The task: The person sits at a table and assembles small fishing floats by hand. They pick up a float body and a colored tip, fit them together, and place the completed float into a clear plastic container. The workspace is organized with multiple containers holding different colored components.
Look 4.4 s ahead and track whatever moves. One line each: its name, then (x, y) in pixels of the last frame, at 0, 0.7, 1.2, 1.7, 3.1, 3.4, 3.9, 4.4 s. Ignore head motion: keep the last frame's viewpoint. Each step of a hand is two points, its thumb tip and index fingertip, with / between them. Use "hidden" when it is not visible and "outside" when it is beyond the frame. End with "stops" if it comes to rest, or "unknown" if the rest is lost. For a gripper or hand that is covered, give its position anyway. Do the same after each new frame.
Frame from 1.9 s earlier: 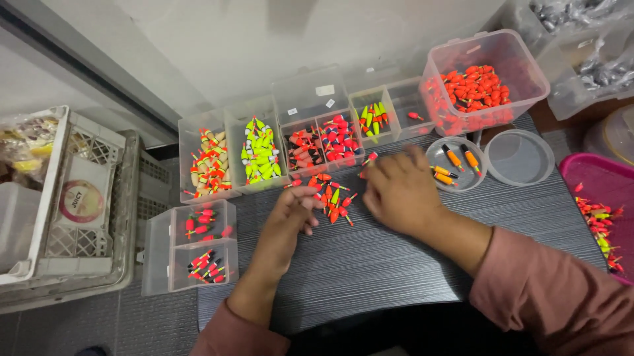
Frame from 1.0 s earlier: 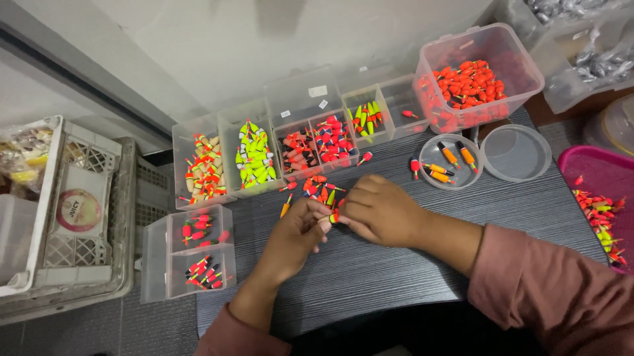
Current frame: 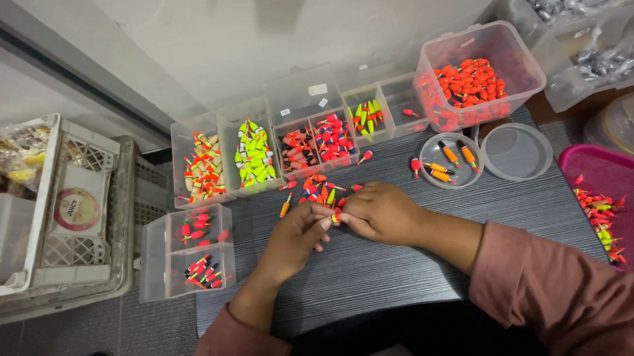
beige float with red and yellow tip: (334, 218) (333, 215) (330, 217) (334, 216) (329, 219) (332, 218) (340, 215) (286, 188)
left hand: (327, 222)/(335, 213) (321, 216)/(335, 210) (329, 225)/(334, 211) (324, 220)/(331, 212) (331, 226)/(331, 215) (319, 215)/(333, 211) (335, 218)/(337, 210) (281, 193)/(281, 182)

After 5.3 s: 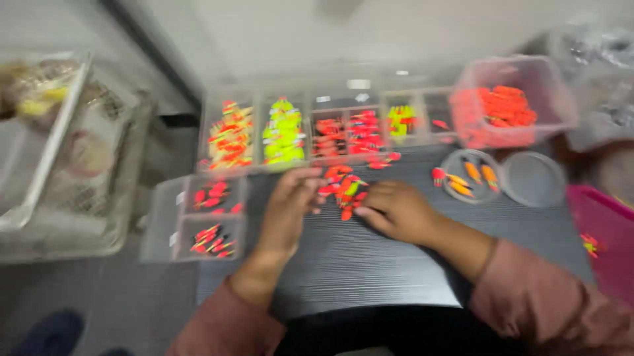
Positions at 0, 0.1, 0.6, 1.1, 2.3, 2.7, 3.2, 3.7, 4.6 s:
red float with thin stem: (376, 164) (376, 164) (379, 166) (360, 201) (361, 208) (357, 210) (357, 213) (358, 214) (364, 212)
left hand: (311, 182)/(317, 172) (307, 183)/(314, 174) (319, 185)/(323, 177) (350, 201)/(347, 190) (352, 205)/(351, 210) (358, 217)/(357, 204) (361, 214)/(358, 210) (362, 219)/(359, 209) (359, 213)/(361, 210)
right hand: (356, 210)/(361, 213) (356, 211)/(359, 212) (388, 179)/(388, 164) (365, 204)/(369, 200) (370, 211)/(368, 209) (366, 212)/(363, 211) (367, 215)/(365, 214) (368, 214)/(364, 212) (372, 210)/(370, 213)

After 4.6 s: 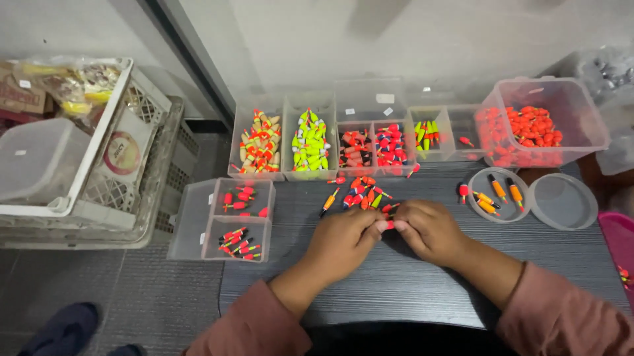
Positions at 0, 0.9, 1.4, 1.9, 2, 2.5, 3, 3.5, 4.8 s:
left hand: (387, 225)/(387, 222) (389, 224)/(388, 218) (386, 229)/(384, 218) (381, 221)/(383, 224) (383, 219)/(384, 222) (384, 224)/(384, 214) (385, 228)/(382, 219) (382, 223)/(383, 219) (330, 229)/(312, 207)
right hand: (397, 222)/(395, 225) (398, 223)/(395, 227) (396, 221)/(395, 226) (399, 217)/(390, 221) (397, 219)/(390, 222) (394, 214)/(390, 220) (395, 214)/(392, 221) (392, 219)/(384, 221) (390, 217)/(385, 217)

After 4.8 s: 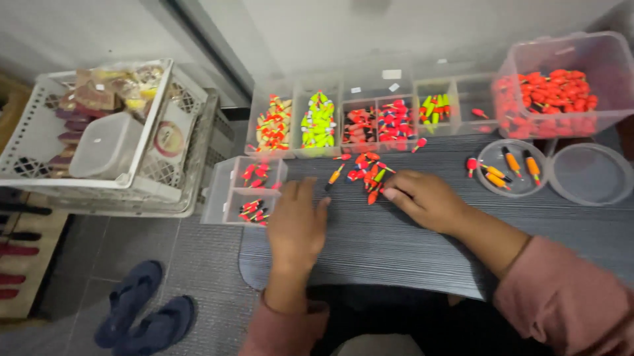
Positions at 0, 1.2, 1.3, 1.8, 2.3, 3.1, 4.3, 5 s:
orange float with black end: (334, 177) (393, 173) (393, 173) (398, 175) stops
left hand: (327, 201)/(312, 181) (384, 168)/(383, 173) (384, 168)/(382, 172) (387, 175)/(391, 173) (382, 173)/(387, 173) (381, 177)/(385, 172) (383, 175)/(391, 168) (382, 172)/(390, 168)
right hand: (386, 191)/(384, 192) (403, 168)/(406, 187) (404, 168)/(406, 188) (408, 167)/(409, 186) stops

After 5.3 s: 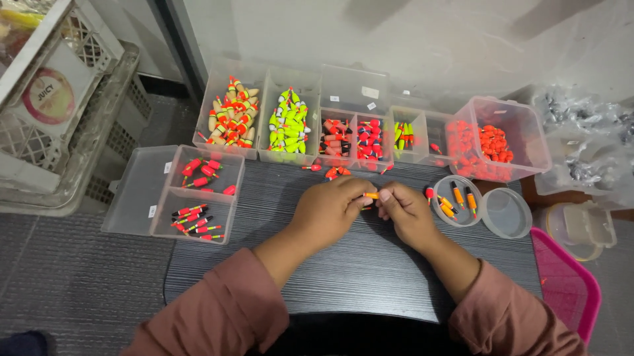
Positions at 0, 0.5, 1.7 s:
orange float with black end: (371, 196) (373, 198) (467, 201)
left hand: (369, 199)/(374, 190) (367, 194)/(369, 196) (341, 184)/(345, 183)
right hand: (383, 190)/(378, 207) (384, 191)/(378, 209) (468, 176)/(477, 197)

